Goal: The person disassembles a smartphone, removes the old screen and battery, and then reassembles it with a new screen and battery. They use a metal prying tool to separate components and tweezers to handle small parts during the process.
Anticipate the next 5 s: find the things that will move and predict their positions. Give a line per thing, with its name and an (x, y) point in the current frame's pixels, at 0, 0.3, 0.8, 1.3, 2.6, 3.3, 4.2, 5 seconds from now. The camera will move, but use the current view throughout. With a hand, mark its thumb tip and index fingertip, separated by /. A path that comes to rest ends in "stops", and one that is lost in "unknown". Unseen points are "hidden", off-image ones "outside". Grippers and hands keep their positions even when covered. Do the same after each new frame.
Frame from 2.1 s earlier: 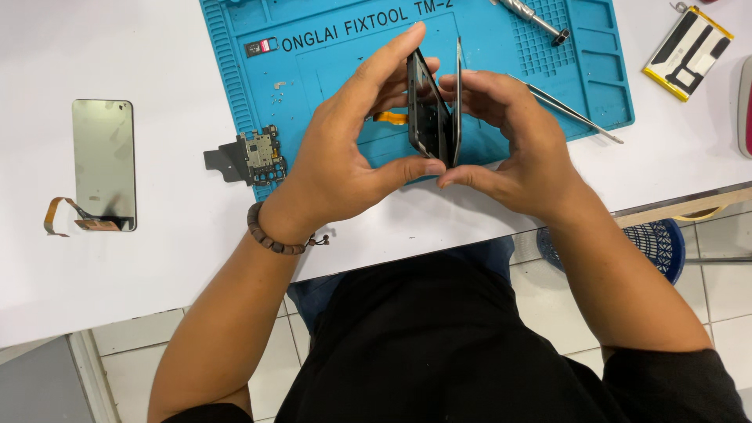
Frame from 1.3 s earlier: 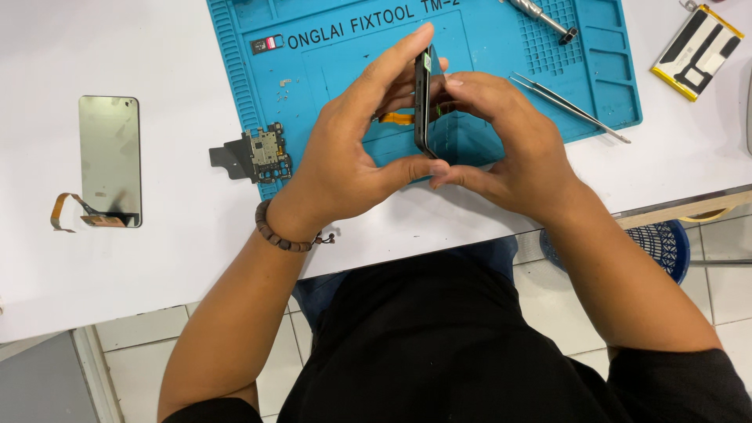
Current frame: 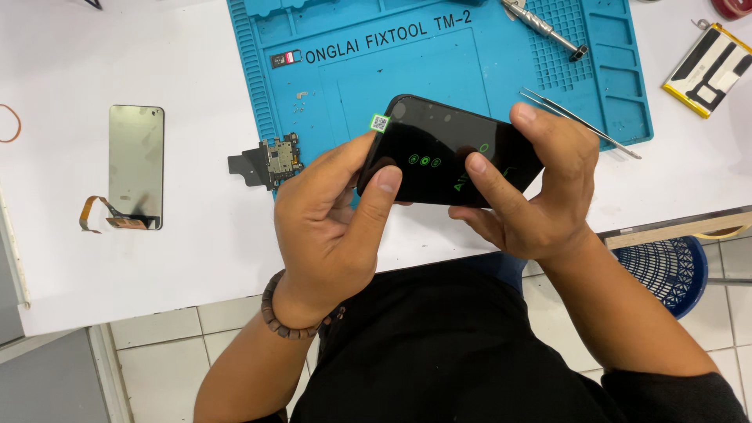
black smartphone chassis: (449, 160) (447, 162) (451, 112) (395, 151) (422, 184) (420, 182) (420, 184) (412, 181)
left hand: (387, 172)/(391, 139) (386, 175)/(391, 148) (364, 163)/(354, 60) (369, 204)/(399, 98) (436, 259)/(410, 164) (438, 259)/(392, 121) (436, 255)/(394, 123) (415, 246)/(375, 114)
right hand: (458, 212)/(472, 158) (461, 216)/(475, 160) (534, 139)/(427, 126) (491, 162)/(413, 185) (440, 216)/(456, 205) (442, 212)/(437, 204) (439, 212)/(437, 204) (447, 220)/(437, 182)

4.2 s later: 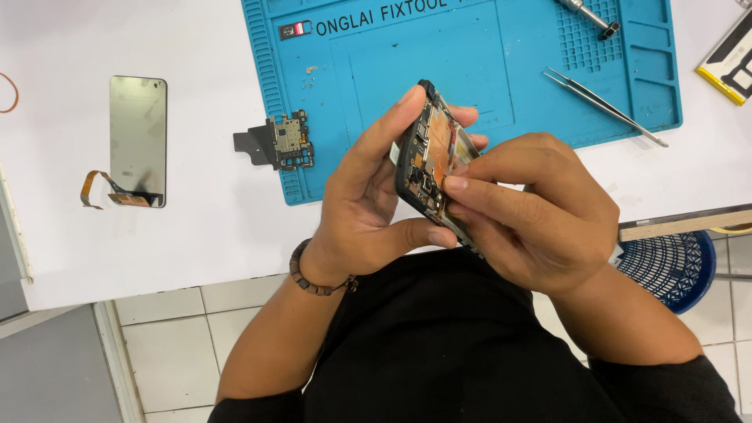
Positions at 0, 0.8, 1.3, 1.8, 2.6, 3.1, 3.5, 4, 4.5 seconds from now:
black smartphone chassis: (441, 165) (431, 161) (411, 152) (430, 105) (427, 113) (416, 119) (412, 121) (410, 124) (410, 132)
left hand: (453, 241)/(416, 97) (432, 231)/(393, 87) (381, 196)/(357, 38) (444, 169)/(424, 126) (424, 146)/(424, 116) (406, 134)/(417, 119) (398, 128)/(415, 115) (395, 125)/(409, 103) (397, 135)/(408, 113)
right hand: (457, 195)/(457, 187) (467, 204)/(457, 163) (480, 191)/(464, 181) (479, 168)/(482, 148) (465, 183)/(474, 162) (453, 190)/(461, 169) (447, 192)/(456, 171) (445, 193)/(453, 174) (447, 200)/(454, 180)

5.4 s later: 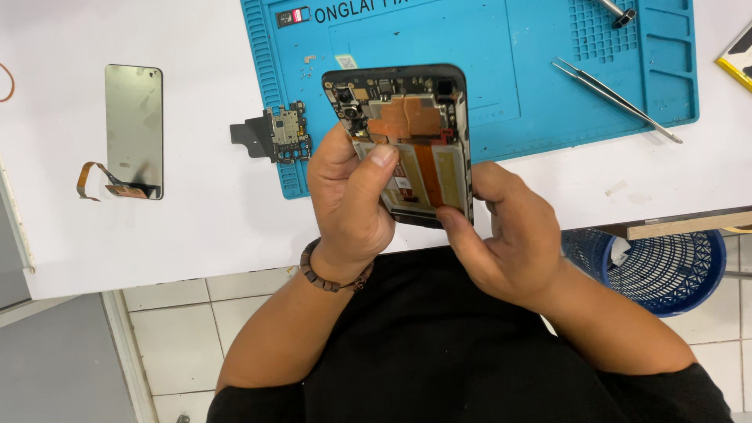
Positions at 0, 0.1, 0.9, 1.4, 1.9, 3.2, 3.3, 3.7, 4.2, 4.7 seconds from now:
black smartphone chassis: (405, 143) (413, 131) (431, 145) (450, 150) (433, 145) (423, 168) (423, 168) (417, 167) (423, 173) (431, 175)
silver phone battery with yellow edges: (739, 59) (739, 59) (739, 59) outside outside (471, 189) (469, 186) (460, 186) (459, 188) (463, 192)
left hand: (386, 149)/(401, 135) (392, 144)/(404, 128) (432, 206)/(426, 90) (445, 214)/(432, 104) (433, 213)/(407, 82) (422, 239)/(407, 96) (424, 241)/(408, 98) (424, 244)/(408, 102) (431, 246)/(417, 102) (434, 250)/(426, 105)
right hand: (454, 211)/(461, 179) (461, 202)/(467, 174) outside (729, 46)/outside outside (461, 236)/(469, 138) (457, 233)/(464, 138) (451, 230)/(459, 134) (448, 227)/(444, 135) (450, 240)/(444, 140)

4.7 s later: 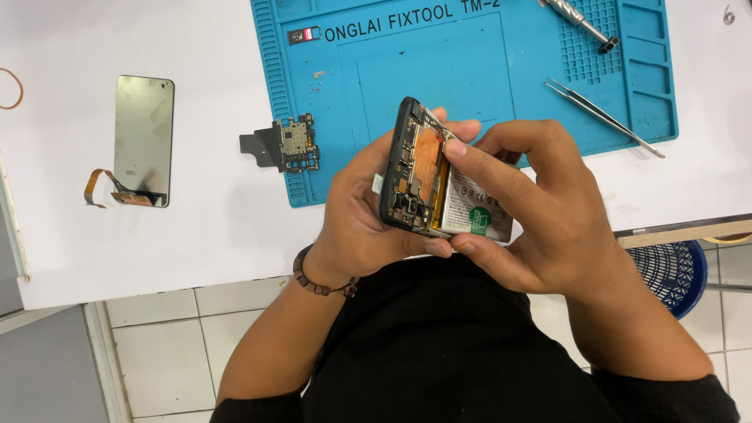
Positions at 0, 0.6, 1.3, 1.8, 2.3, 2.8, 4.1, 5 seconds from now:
black smartphone chassis: (444, 180) (442, 183) (446, 193) (440, 185) (435, 176) (414, 172) (397, 38) (387, 52)
silver phone battery with yellow edges: (475, 196) (474, 198) (475, 207) (469, 199) (466, 190) (448, 188) (416, 49) (411, 62)
left hand: (449, 249)/(439, 117) (449, 254)/(439, 121) (453, 266)/(440, 131) (452, 256)/(436, 123) (432, 258)/(436, 115) (421, 250)/(406, 105) (391, 72)/outside (389, 88)/outside
right hand: (462, 241)/(456, 148) (459, 241)/(453, 150) (460, 254)/(462, 158) (455, 243)/(451, 150) (454, 255)/(463, 179) (446, 245)/(435, 173) (423, 107)/(400, 33) (415, 117)/(390, 50)

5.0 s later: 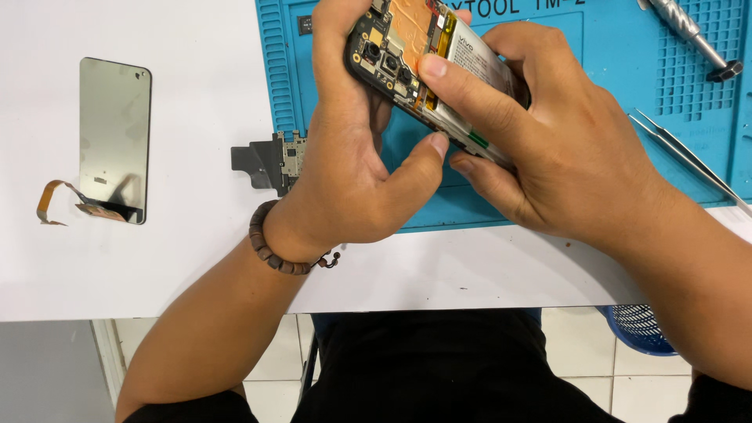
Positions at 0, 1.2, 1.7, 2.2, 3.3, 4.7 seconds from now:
black smartphone chassis: (437, 73) (438, 70) (438, 72) (439, 71) (439, 72) (464, 52)
left hand: (436, 129)/outside (434, 130)/outside (427, 131)/outside (434, 129)/outside (434, 126)/outside (415, 65)/outside
right hand: (458, 153)/(440, 68) (459, 151)/(439, 69) (457, 152)/(440, 69) (455, 153)/(439, 69) (453, 152)/(437, 67) (510, 91)/(477, 66)

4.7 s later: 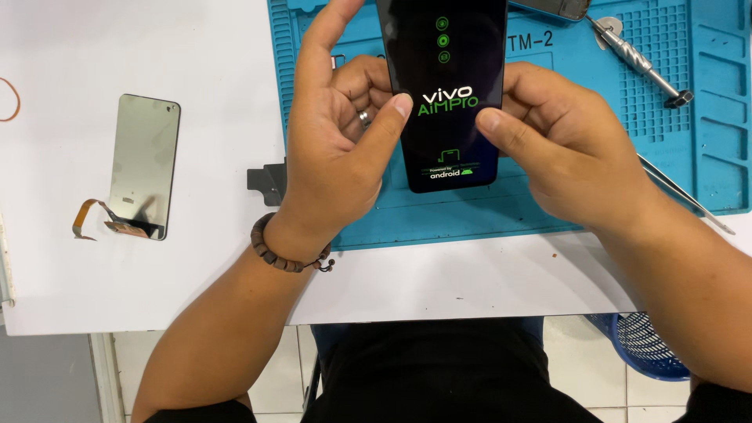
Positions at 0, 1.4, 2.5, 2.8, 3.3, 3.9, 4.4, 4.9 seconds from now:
black smartphone chassis: (447, 87) (438, 136) (443, 142) stops
black replacement screen with green print: (447, 85) (438, 135) (443, 141) stops
left hand: (406, 97)/outside (396, 105)/(396, 55) (416, 128)/(412, 86) (418, 131)/(412, 87) (413, 125)/(409, 83) (310, 64)/(317, 54) (449, 137)/(454, 142) (459, 158)/(464, 159)
right hand: (486, 118)/(459, 97) (462, 159)/(456, 148) (465, 165)/(487, 159) (470, 163)/(497, 149) (481, 137)/(508, 132) (508, 95)/(514, 81) (480, 121)/(483, 110) (465, 168)/(475, 157)

